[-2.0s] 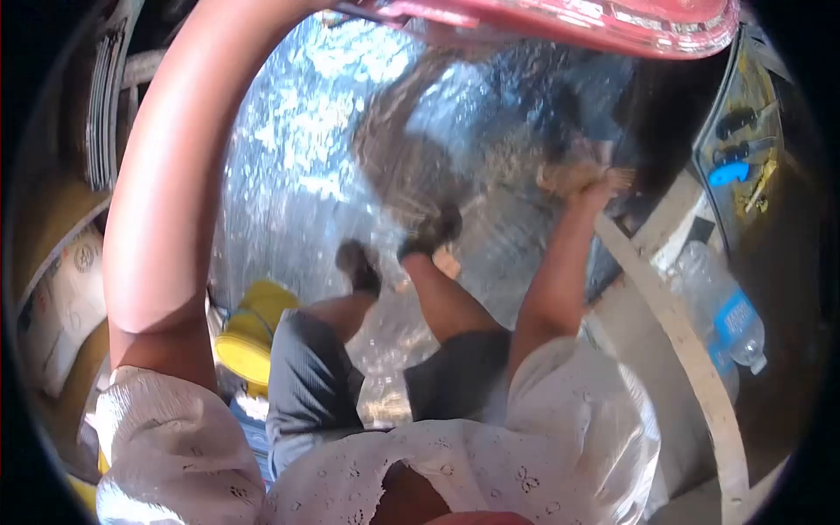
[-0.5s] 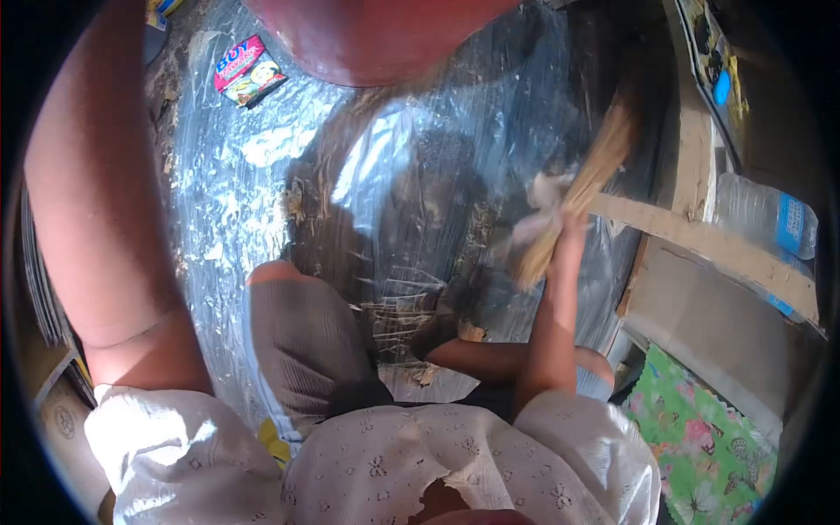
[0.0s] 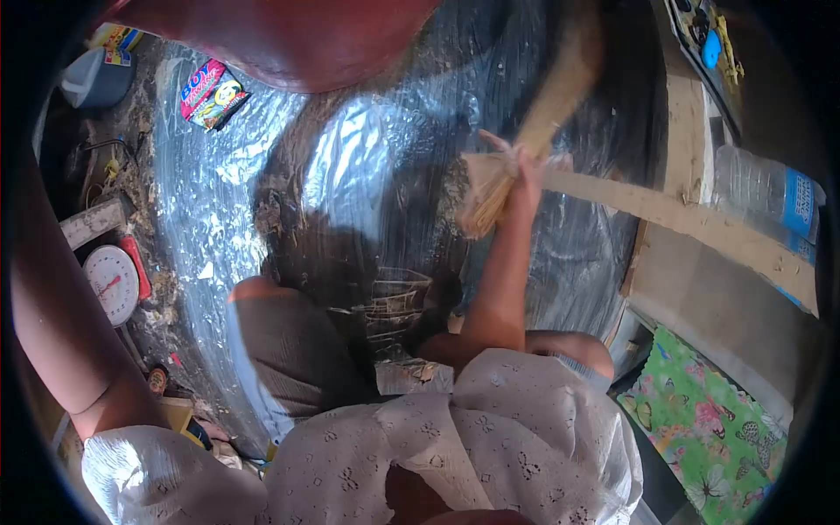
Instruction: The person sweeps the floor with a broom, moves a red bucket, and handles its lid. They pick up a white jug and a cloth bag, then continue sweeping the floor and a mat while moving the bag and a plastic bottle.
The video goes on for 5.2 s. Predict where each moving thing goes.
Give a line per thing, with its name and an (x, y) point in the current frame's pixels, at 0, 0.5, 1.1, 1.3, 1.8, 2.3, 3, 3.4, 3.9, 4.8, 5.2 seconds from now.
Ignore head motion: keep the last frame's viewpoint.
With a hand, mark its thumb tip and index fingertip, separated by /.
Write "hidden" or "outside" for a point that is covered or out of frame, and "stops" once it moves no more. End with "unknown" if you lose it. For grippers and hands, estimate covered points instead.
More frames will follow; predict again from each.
stick broom: (545, 118) (588, 128) (586, 101) (573, 63) (536, 77) (421, 168) (613, 99) (378, 412) (393, 286) (634, 264) outside
large red bucket: hidden (276, 18) (271, 4) outside (269, 5) (249, 32) outside outside (204, 3) hidden outside
right hand: (529, 145)/(528, 133) (554, 128)/(555, 130) (565, 103)/(578, 97) (551, 55)/(558, 58) (534, 121)/(553, 103) (406, 269)/(434, 233) (599, 194)/(618, 157) (474, 457)/(467, 411) (450, 430)/(449, 416) (647, 476)/(586, 517) outside

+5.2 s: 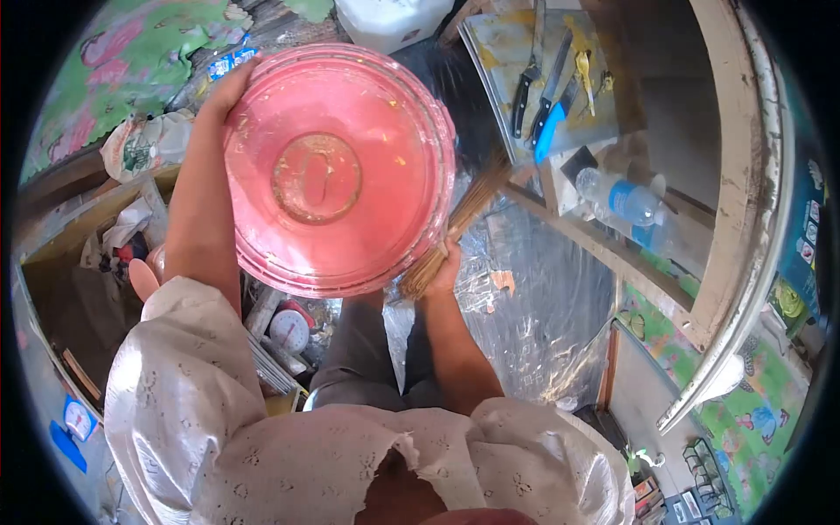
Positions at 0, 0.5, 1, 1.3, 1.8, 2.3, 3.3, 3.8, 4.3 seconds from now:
stick broom: (466, 213) (443, 336) (452, 332) (469, 311) (502, 305) (523, 304) (538, 283) (541, 283) (539, 291)
large red bucket: (341, 184) (388, 213) (409, 188) (451, 165) (459, 180) (461, 178) (452, 186) stops
round red bucket lid: (331, 173) (399, 217) (410, 184) (456, 161) (465, 176) (465, 177) (461, 179) (461, 191) (397, 290)
left hand: (257, 56)/(262, 69) (461, 98)/(425, 89) (563, 136)/(542, 113) (401, 72)/(369, 61) (340, 175)/(333, 167) (341, 180)/(338, 185) (327, 214)/(321, 218) (342, 173)/(329, 175) (315, 387)/(302, 370)
right hand: (452, 241)/(434, 226) (457, 310)/(446, 301) (472, 303)/(454, 289) (495, 293)/(480, 276) (524, 282)/(510, 268) (525, 324)/(510, 311) (542, 282)/(520, 274) (543, 285)/(525, 279) (534, 314)/(517, 304)

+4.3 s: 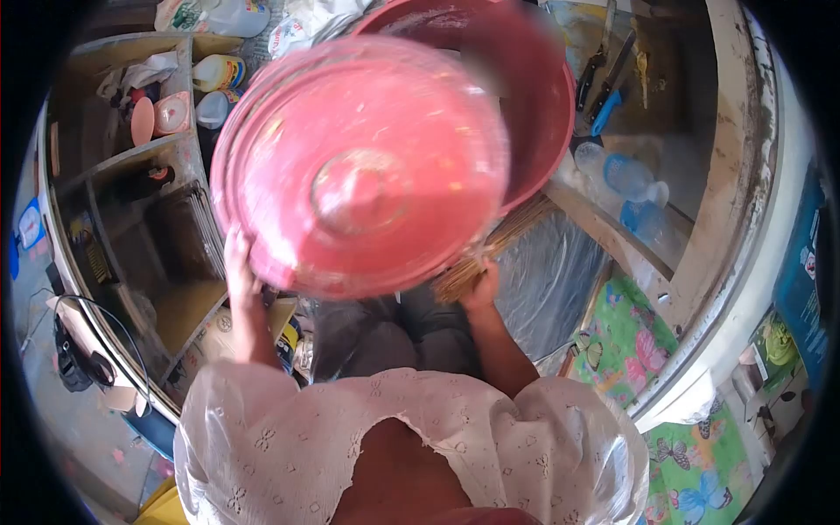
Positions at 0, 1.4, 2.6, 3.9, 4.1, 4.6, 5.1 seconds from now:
stick broom: (505, 236) (509, 248) (495, 250) (248, 218) (327, 229) (353, 237) (453, 260)
round red bucket lid: (360, 173) (289, 190) (316, 122) (261, 221) (248, 219) (262, 243) (222, 165)
left hand: (239, 236)/(238, 221) (292, 208)/(288, 207) (302, 166)/(302, 159) (237, 241)/(233, 230) (227, 251)/(221, 240) (234, 260)/(229, 252) (190, 275)/(187, 247)
right hand: (492, 258)/(477, 243) (483, 286)/(478, 276) (478, 277)/(470, 269) (340, 316)/(337, 276) (383, 275)/(385, 250) (377, 280)/(381, 260) (463, 318)/(461, 301)

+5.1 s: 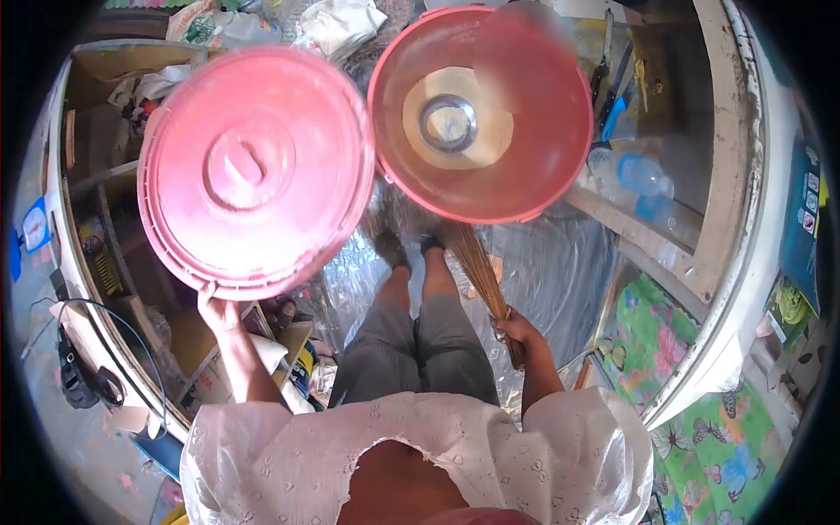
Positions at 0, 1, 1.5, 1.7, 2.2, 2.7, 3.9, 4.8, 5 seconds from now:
stick broom: (479, 269) (505, 270) (496, 265) (468, 266) (320, 144) (356, 25) outside outside outside
round red bucket lid: (252, 171) (497, 113) (490, 107) (487, 102) (487, 88) stops
white cloth bag: (337, 26) (337, 26) (337, 26) (337, 26) (337, 26) (337, 26) (274, 173) (307, 50) (320, 20)
left hand: (216, 285)/(211, 257) (408, 85)/(364, 59) (424, 75)/(410, 44) (459, 85)/(454, 55) (314, 75)/(319, 51) (338, 45)/(350, 16) (265, 198)/(266, 196) outside outside
right hand: (493, 325)/(489, 310) (506, 298)/(505, 285) (496, 295)/(500, 284) (484, 296)/(493, 274) (326, 205)/(357, 180) (392, 25)/(367, 34) outside outside outside

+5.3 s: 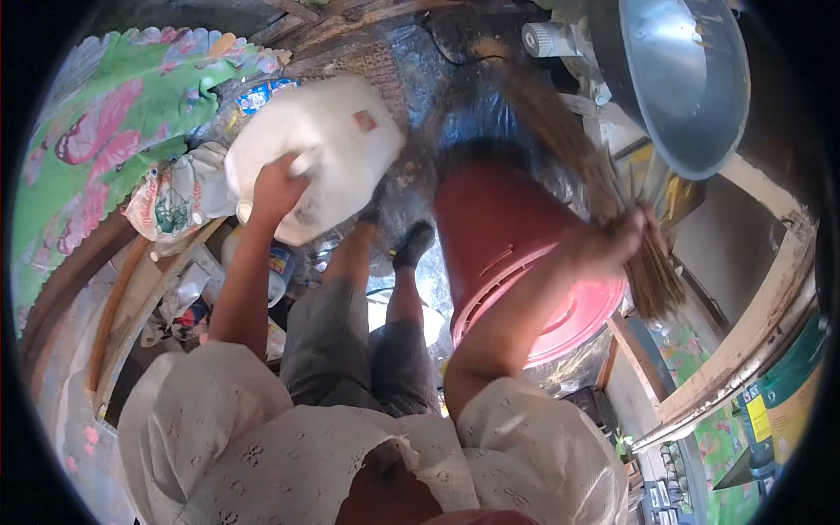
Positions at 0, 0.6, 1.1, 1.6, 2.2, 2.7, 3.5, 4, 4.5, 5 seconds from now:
stick broom: (591, 177) (542, 102) (565, 97) (509, 94) (533, 110) (532, 115) (516, 140) (524, 116) (538, 166) (547, 172)
white plastic jug: (315, 155) (275, 197) (275, 193) (278, 191) (276, 195) stops
black power cord: (449, 58) (449, 58) (449, 58) (449, 58) (449, 58) (417, 103) (447, 113) stops
left hand: (308, 177)/(303, 160) (261, 199)/(251, 193) (258, 200)/(250, 195) (257, 200)/(248, 194) stops
right hand: (636, 212)/(648, 215) (581, 133)/(587, 126) (575, 123)/(588, 122) (518, 136)/(536, 140) (584, 152)/(586, 144) (564, 141)/(577, 144) (593, 159)/(604, 161) (543, 133)/(557, 132) (560, 182)/(571, 186) (531, 184)/(555, 184)

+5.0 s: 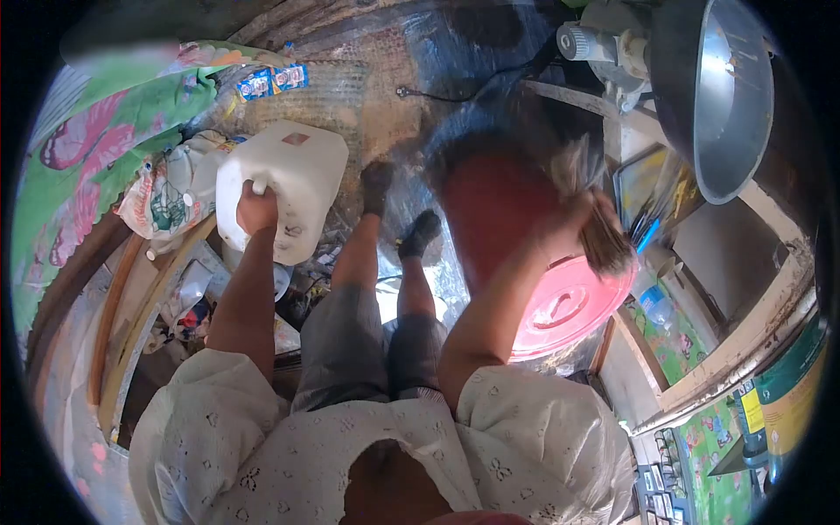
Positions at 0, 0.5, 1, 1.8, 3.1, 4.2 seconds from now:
stick broom: (577, 177) (568, 119) (577, 183) (527, 207) (324, 176) (303, 227)
white plastic jug: (282, 188) (286, 186) (337, 164) (507, 55) (448, 45) (448, 45)
left hand: (265, 188)/(256, 183) (266, 193)/(254, 185) (328, 132)/(321, 153) (508, 1)/outside (235, 231)/(224, 229) (201, 199)/(213, 201)
right hand: (562, 189)/(584, 189) (582, 135)/(595, 136) (608, 192)/(620, 194) (538, 223)/(557, 218) (355, 140)/(360, 116) (314, 214)/(319, 198)

